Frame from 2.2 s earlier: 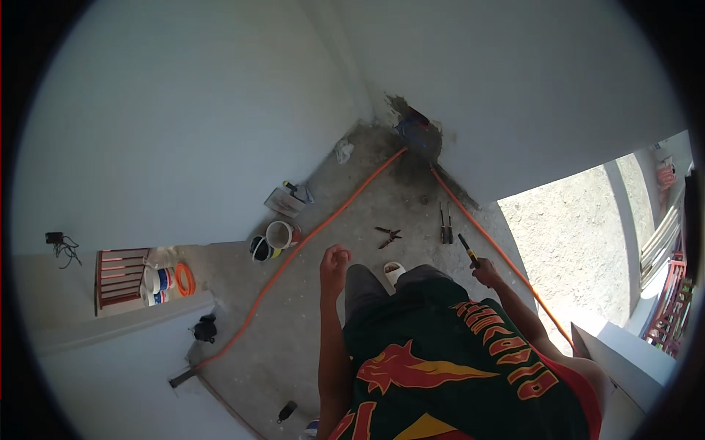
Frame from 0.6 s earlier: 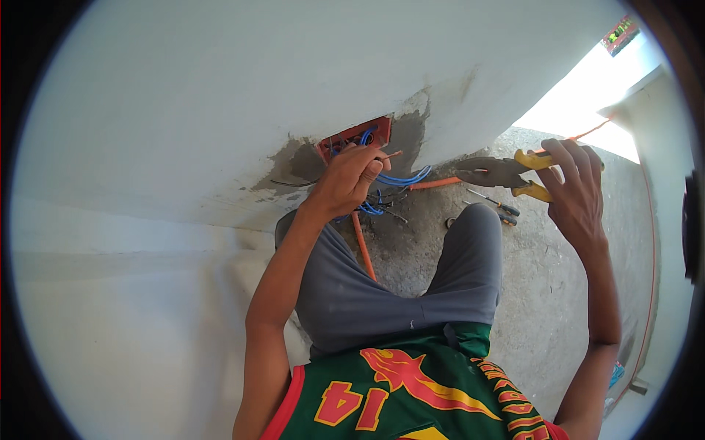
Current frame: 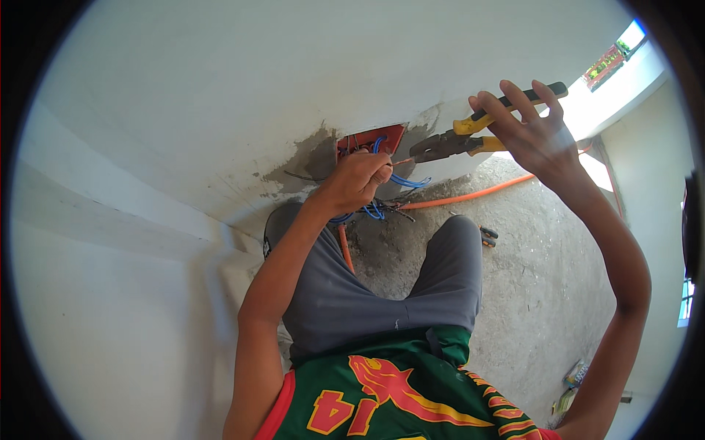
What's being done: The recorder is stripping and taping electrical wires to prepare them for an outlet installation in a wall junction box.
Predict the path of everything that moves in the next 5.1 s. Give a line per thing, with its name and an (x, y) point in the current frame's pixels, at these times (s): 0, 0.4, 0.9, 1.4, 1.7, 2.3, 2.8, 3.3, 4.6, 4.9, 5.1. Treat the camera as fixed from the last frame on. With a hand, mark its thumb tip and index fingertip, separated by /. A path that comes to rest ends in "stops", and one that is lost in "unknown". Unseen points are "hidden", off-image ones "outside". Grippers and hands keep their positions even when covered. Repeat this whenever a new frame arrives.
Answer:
yellow-handled pliers: (471, 136) (466, 136) (456, 219) (432, 259) (494, 204) (474, 129) (464, 132) (448, 234) (471, 150) stops
black wires with twisted copper ends: (391, 165) (393, 164) (383, 190) (381, 178) (379, 158) (387, 150) (388, 150) (387, 186) (387, 154) stops
left hand: (391, 169)/(381, 176) (390, 171)/(384, 174) (387, 191)/(373, 187) (393, 158)/(374, 175) (393, 141)/(382, 166) (394, 138)/(385, 161) (395, 138)/(386, 160) (395, 168)/(375, 181) (396, 142)/(383, 163) stops
right hand: (494, 124)/(477, 101) (487, 120)/(467, 98) (487, 255)/(483, 248) (464, 310)/(436, 294) (518, 228)/(506, 205) (508, 109)/(473, 99) (498, 109)/(466, 92) (469, 279)/(463, 264) (500, 145)/(487, 122) (506, 142)/(486, 115) (505, 146)/(492, 120)

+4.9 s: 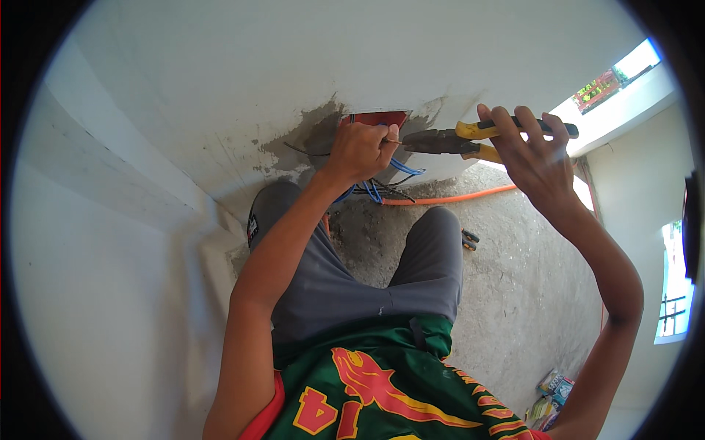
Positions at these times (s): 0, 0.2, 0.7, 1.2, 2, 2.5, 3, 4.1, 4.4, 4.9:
yellow-handled pliers: (469, 141) (469, 143) (398, 258) (441, 233) (474, 134) (470, 137) (398, 252) (421, 242) (479, 179) (471, 143)
black wires with twisted copper ends: (387, 140) (387, 141) (373, 180) (377, 152) (388, 139) (388, 137) (363, 180) (364, 154) (377, 146) (380, 142)
left hand: (398, 129)/(381, 148) (397, 131)/(379, 149) (389, 159)/(364, 166) (393, 136)/(372, 155) (398, 128)/(381, 149) (400, 130)/(380, 148) (388, 158)/(364, 164) (369, 161)/(357, 155) (378, 153)/(361, 149) (382, 148)/(364, 146)
right hand: (504, 139)/(489, 109) (503, 141)/(495, 115) (411, 308)/(404, 302) (450, 285)/(431, 253) (504, 132)/(486, 107) (503, 134)/(499, 112) (426, 305)/(417, 304) (430, 297)/(414, 278) (497, 191)/(499, 179) (497, 137)/(487, 115)

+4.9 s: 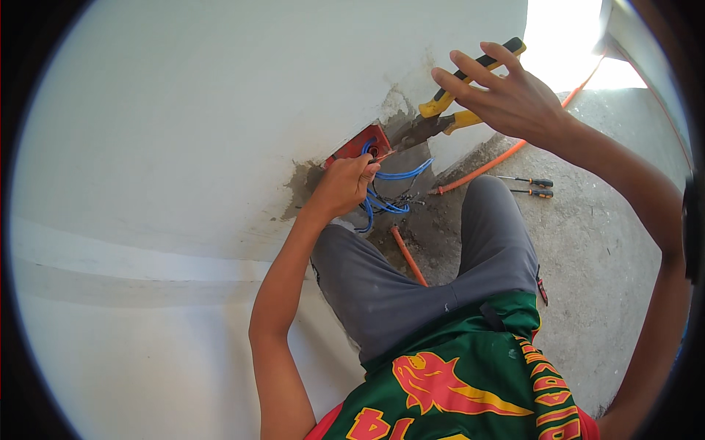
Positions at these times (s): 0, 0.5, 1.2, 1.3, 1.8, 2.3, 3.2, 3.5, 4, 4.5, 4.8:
yellow-handled pliers: (445, 115) (439, 119) (456, 171) (455, 211) (424, 253) (465, 130) (437, 122) (443, 122) (424, 263) (486, 201) (483, 151)
black wires with twisted copper ends: (373, 161) (373, 160) (371, 185) (371, 195) (365, 186) (375, 162) (376, 161) (377, 160) (372, 204) (380, 172) (383, 166)
left hand: (377, 165)/(362, 172) (378, 165)/(362, 171) (378, 187)/(359, 187) (374, 196)/(358, 194) (370, 176)/(363, 180) (377, 165)/(364, 168) (379, 163)/(365, 168) (380, 165)/(365, 170) (382, 188)/(361, 190) (374, 172)/(377, 167) (375, 171)/(379, 163)
right hand: (471, 88)/(437, 78) (464, 89)/(442, 80) (493, 177)/(503, 168) (490, 238)/(488, 228) (462, 300)/(430, 289) (498, 120)/(481, 103) (470, 95)/(445, 82) (472, 101)/(477, 92) (466, 300)/(450, 298) (499, 242)/(496, 230) (509, 144)/(505, 135)

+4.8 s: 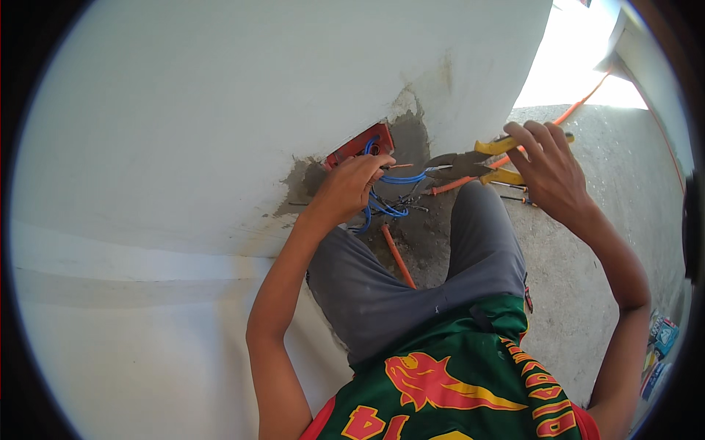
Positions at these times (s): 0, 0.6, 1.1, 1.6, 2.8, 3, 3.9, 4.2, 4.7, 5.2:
yellow-handled pliers: (491, 163) (457, 134) (450, 136) (447, 134) (552, 263) (539, 285) (552, 278) stops
red and black wire stripper: (528, 298) (528, 298) (528, 298) (528, 298) (528, 298) (528, 298) (537, 223) (456, 187) (436, 181) (433, 177)
black wires with twisted copper ends: (384, 167) (380, 162) (379, 162) (379, 161) (347, 136) (334, 135) (393, 148) (399, 148) (405, 152) (406, 155)
left hand: (376, 172)/(381, 164) (370, 170)/(372, 170) (365, 174)/(371, 171) (364, 176)/(372, 171) (358, 139)/(360, 136) (350, 141)/(351, 136) (397, 154)/(402, 141) (401, 151)/(408, 140) (394, 160)/(410, 145) (394, 163)/(414, 149)
right hand: (517, 157)/(514, 148) (492, 107)/(478, 94) (484, 105)/(471, 93) (481, 104)/(476, 92) (540, 282)/(545, 277) (531, 301)/(541, 295) (526, 240)/(522, 226) (449, 200)/(441, 194) (431, 196)/(427, 195) (427, 192)/(427, 193)

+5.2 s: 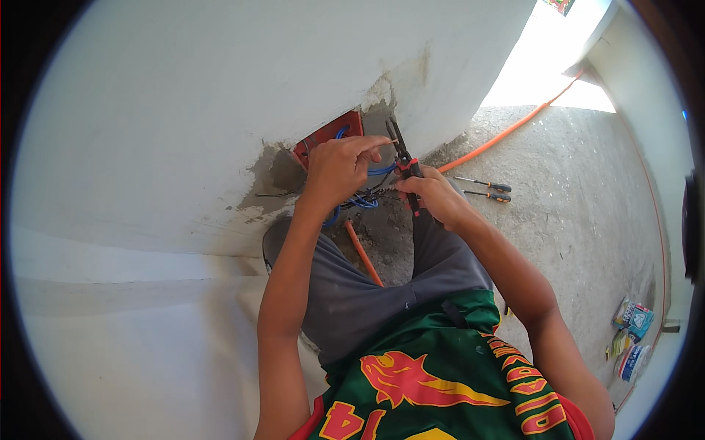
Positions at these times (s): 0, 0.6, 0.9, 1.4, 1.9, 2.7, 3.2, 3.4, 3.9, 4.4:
yellow-handled pliers: (507, 309) (507, 309) (507, 309) (507, 309) (519, 281) (515, 156) (426, 73) (426, 76) (423, 77) (426, 181)
red and black wire stripper: (408, 166) (412, 166) (496, 212) (458, 284) hidden hidden hidden hidden hidden hidden
black wires with twisted copper ends: (378, 145) (377, 148) (356, 148) (304, 148) (280, 164) (348, 145) (348, 144) (349, 142) (349, 141) (359, 173)
left hand: (365, 153)/(386, 139) (362, 155)/(386, 138) (355, 151)/(362, 137) (307, 137)/(310, 137) (274, 163)/(291, 157) (343, 150)/(344, 153) (340, 157)/(343, 152) (339, 155)/(343, 150) (338, 156)/(342, 150) (355, 172)/(344, 175)
right hand: (398, 183)/(397, 185) (400, 183)/(400, 179) (484, 218)/(488, 211) (469, 286)/(480, 282) (502, 299)/(510, 297) (535, 159)/(525, 145) (434, 50)/(398, 36) (428, 51)/(389, 41) (425, 49)/(389, 39) (488, 189)/(486, 189)

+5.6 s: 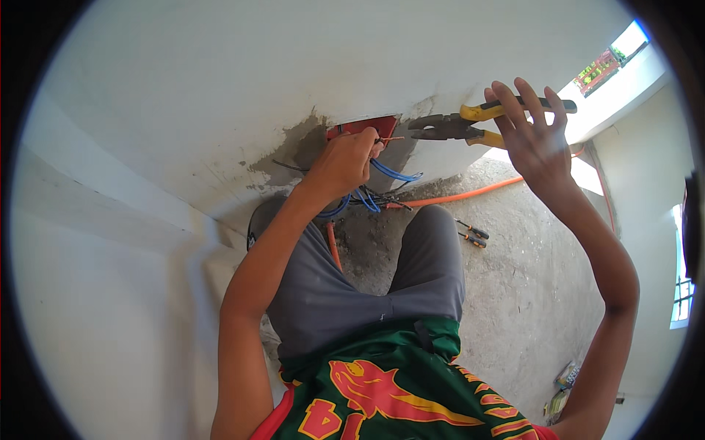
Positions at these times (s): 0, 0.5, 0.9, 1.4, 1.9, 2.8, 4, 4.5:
yellow-handled pliers: (474, 124) (463, 124) (465, 133) (439, 244) (487, 226) (481, 136) (458, 126) (459, 140)
black wires with twisted copper ends: (379, 140) (380, 140) (383, 144) (366, 162) (366, 164) (383, 148) (379, 144) (378, 149)
left hand: (370, 150)/(367, 149) (372, 149)/(370, 149) (377, 153)/(370, 154) (374, 171)/(377, 136) (363, 172)/(374, 139) (370, 154)/(390, 139) (375, 149)/(370, 153) (375, 159)/(367, 158)
right hand: (504, 121)/(498, 102) (494, 109)/(481, 86) (496, 127)/(497, 112) (472, 286)/(439, 282) (501, 271)/(475, 258) (510, 132)/(503, 114) (486, 113)/(478, 101) (490, 135)/(493, 126)

